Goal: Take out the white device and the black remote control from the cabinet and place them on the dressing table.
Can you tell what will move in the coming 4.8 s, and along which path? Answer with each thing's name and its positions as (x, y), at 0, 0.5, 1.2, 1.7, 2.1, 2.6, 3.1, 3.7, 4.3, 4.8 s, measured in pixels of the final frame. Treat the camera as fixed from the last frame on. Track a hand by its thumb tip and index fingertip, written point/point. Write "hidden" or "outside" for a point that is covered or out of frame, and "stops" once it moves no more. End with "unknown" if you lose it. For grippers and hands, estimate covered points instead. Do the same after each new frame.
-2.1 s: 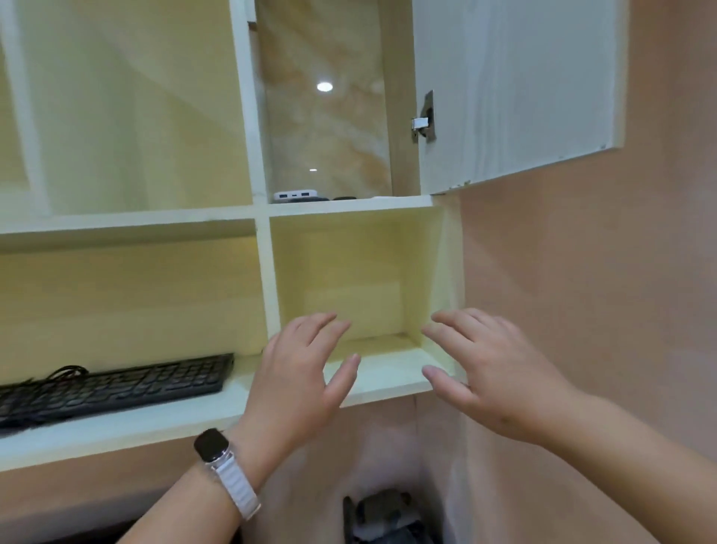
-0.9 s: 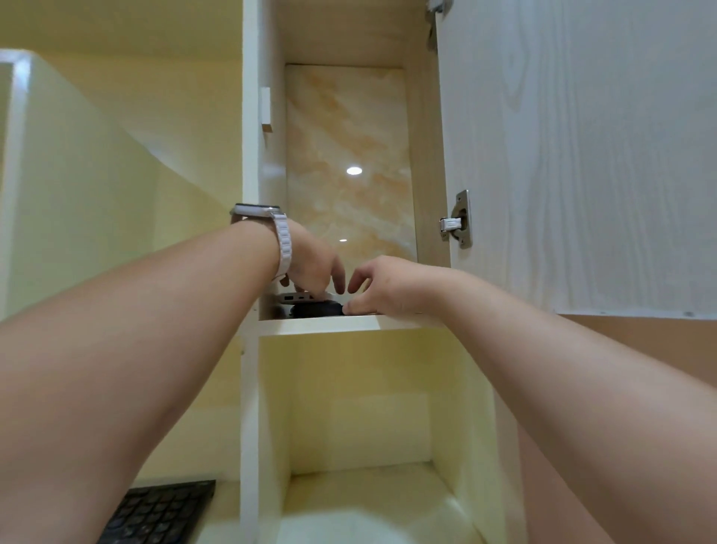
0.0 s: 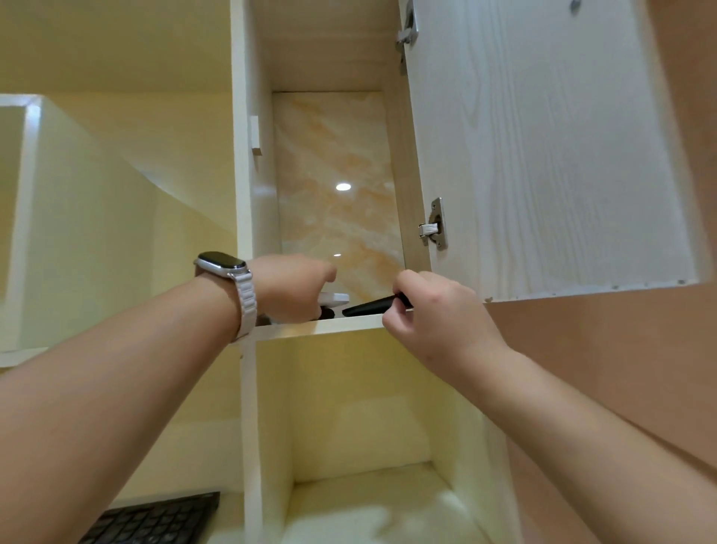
white power bank: (333, 298) (340, 289) (337, 301) outside outside outside hidden hidden hidden hidden
slim black remote control: (376, 305) (387, 303) (420, 336) (469, 467) outside outside hidden hidden hidden hidden
left hand: (318, 303)/(327, 282) (322, 289)/(310, 293) (339, 323)/(320, 325) (371, 530)/outside outside outside unknown
right hand: (399, 302)/(409, 305) (402, 314)/(415, 314) (426, 366)/(430, 370) (463, 511)/(473, 512) outside outside unknown

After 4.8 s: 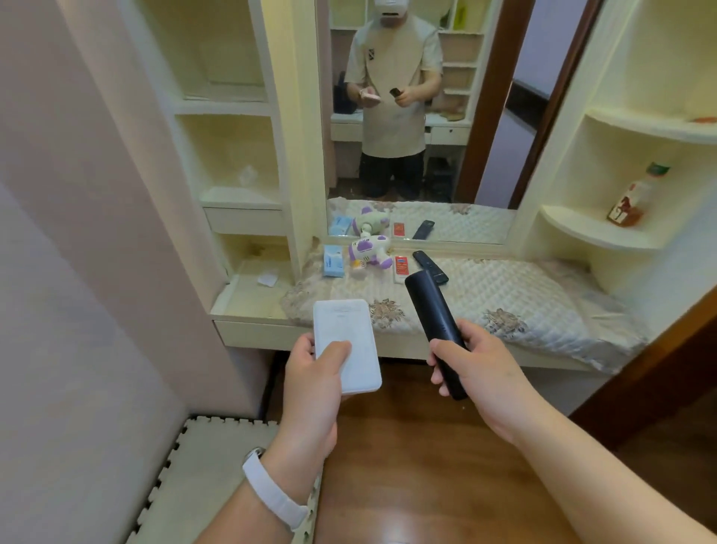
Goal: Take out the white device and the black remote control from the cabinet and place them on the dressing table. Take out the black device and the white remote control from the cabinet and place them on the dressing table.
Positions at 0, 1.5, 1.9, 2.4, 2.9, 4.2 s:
white power bank: (347, 344) (492, 221) (467, 228) (462, 241) (466, 238) (532, 217)
slim black remote control: (438, 332) (541, 243) (508, 249) (483, 257) (484, 252) (549, 214)
left hand: (345, 341)/(339, 330) (474, 245)/(471, 239) (459, 248)/(455, 245) (456, 257)/(450, 255) (461, 256)/(448, 254) (465, 310)/(433, 306)
right hand: (428, 341)/(426, 330) (535, 253)/(532, 250) (503, 257)/(502, 257) (481, 264)/(480, 266) (485, 258)/(486, 261) (479, 265)/(453, 262)

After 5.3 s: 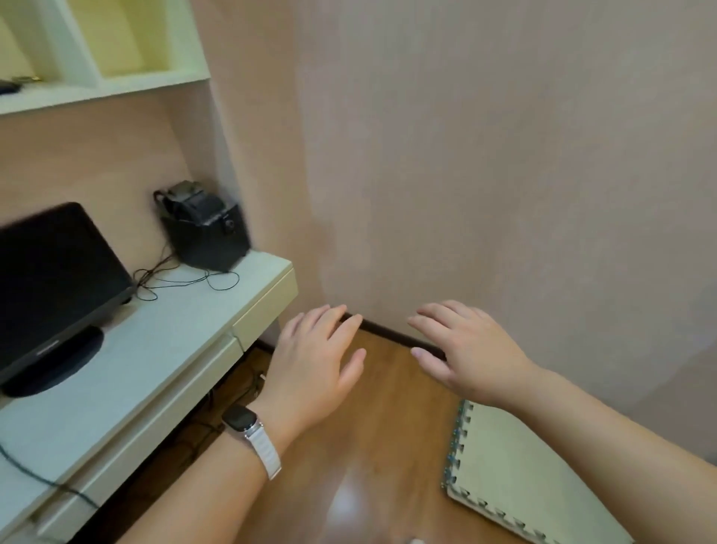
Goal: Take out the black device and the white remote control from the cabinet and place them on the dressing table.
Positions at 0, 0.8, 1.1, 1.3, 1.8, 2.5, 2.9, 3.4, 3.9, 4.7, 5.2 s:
left hand: (359, 350)/(355, 319) (230, 216)/(221, 204) (207, 193)/(198, 178) (194, 179)/(185, 164) (158, 99)/(148, 82) outside outside outside outside outside outside
right hand: (415, 350)/(416, 327) (275, 202)/(270, 198) (251, 175)/(246, 171) (236, 163)/(233, 158) (196, 90)/(194, 82) outside outside outside outside outside outside

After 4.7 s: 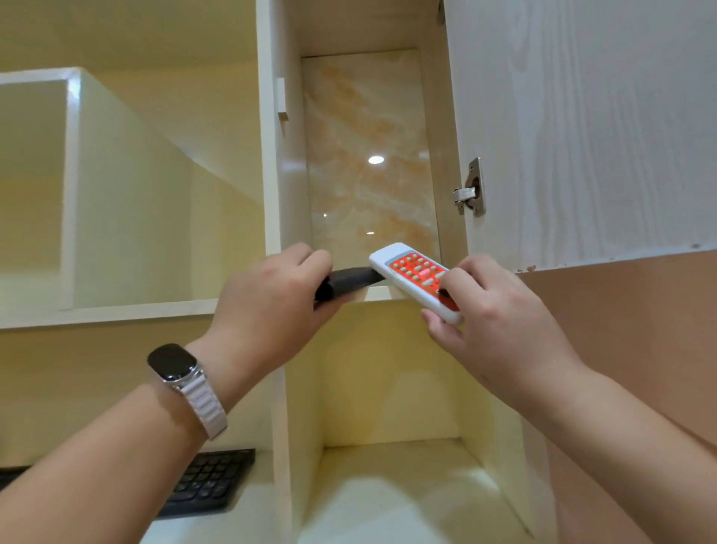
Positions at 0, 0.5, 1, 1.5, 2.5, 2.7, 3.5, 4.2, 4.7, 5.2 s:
black power bank: (345, 282) (312, 295) (344, 429) outside hidden hidden hidden hidden hidden hidden
white remote control with red face and exposed batteries: (418, 282) (430, 288) (486, 395) outside hidden hidden hidden hidden hidden hidden
left hand: (351, 285)/(312, 288) (296, 316)/(277, 315) (338, 452)/(306, 449) outside unknown
right hand: (433, 315)/(453, 300) (458, 329)/(462, 308) (496, 431)/(515, 447) outside unknown

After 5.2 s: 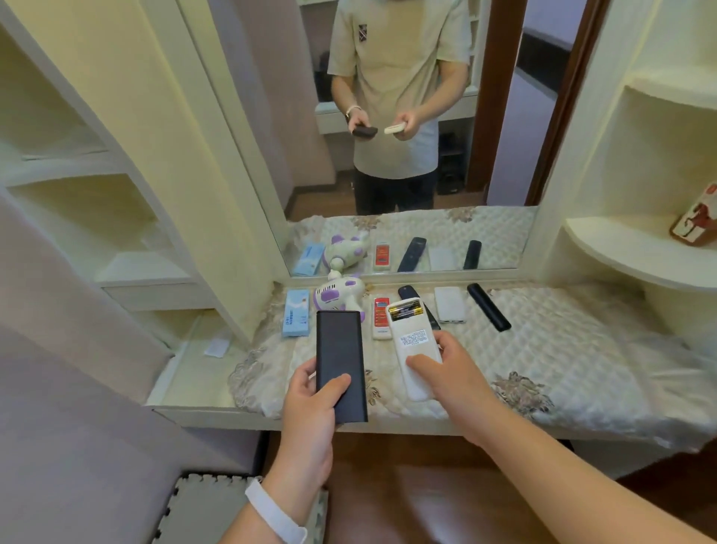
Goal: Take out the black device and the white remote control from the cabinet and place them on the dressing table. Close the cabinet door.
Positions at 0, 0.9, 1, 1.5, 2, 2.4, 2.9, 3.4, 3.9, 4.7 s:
black power bank: (341, 366) (304, 351) (306, 354) (309, 354) (308, 351) (308, 351) hidden hidden hidden hidden
white remote control with red face and exposed batteries: (416, 348) (341, 328) (336, 328) (329, 333) (336, 317) (336, 317) hidden hidden hidden hidden
left hand: (345, 375)/(330, 357) (307, 360)/(302, 356) (308, 363)/(304, 359) (312, 365)/(308, 356) (288, 351)/(278, 344) (251, 380)/(234, 376) outside unknown
right hand: (409, 354)/(415, 334) (357, 363)/(364, 353) (351, 362)/(359, 352) (344, 363)/(356, 359) (330, 353)/(326, 337) (284, 351)/(273, 346) outside unknown

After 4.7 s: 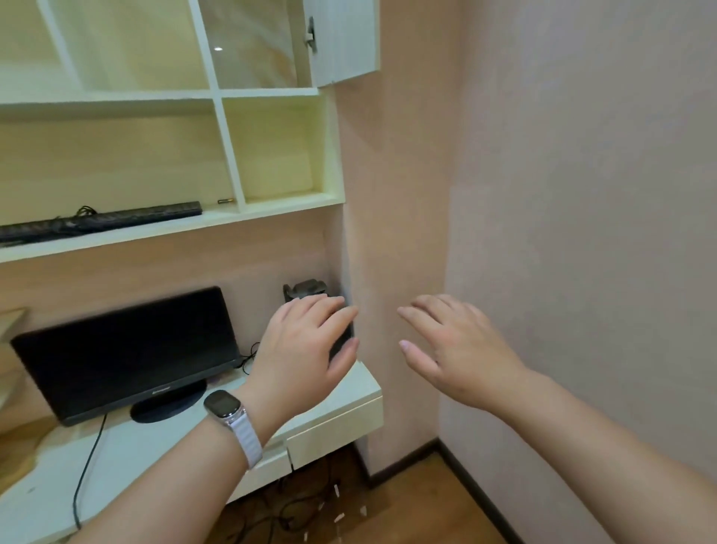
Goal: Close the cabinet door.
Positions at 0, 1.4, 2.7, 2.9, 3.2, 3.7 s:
pale wooden cabinet door: (344, 36) (344, 36) (285, 34) (277, 44) (272, 50) (264, 38)
left hand: (350, 339)/(348, 313) (313, 148)/(308, 134) (255, 125)/(250, 101) (254, 126)/(250, 102) stops
right hand: (405, 343)/(407, 317) (359, 137)/(362, 120) (281, 100)/(280, 53) (273, 101)/(270, 55) (266, 105)/(255, 64) (264, 105)/(254, 68)

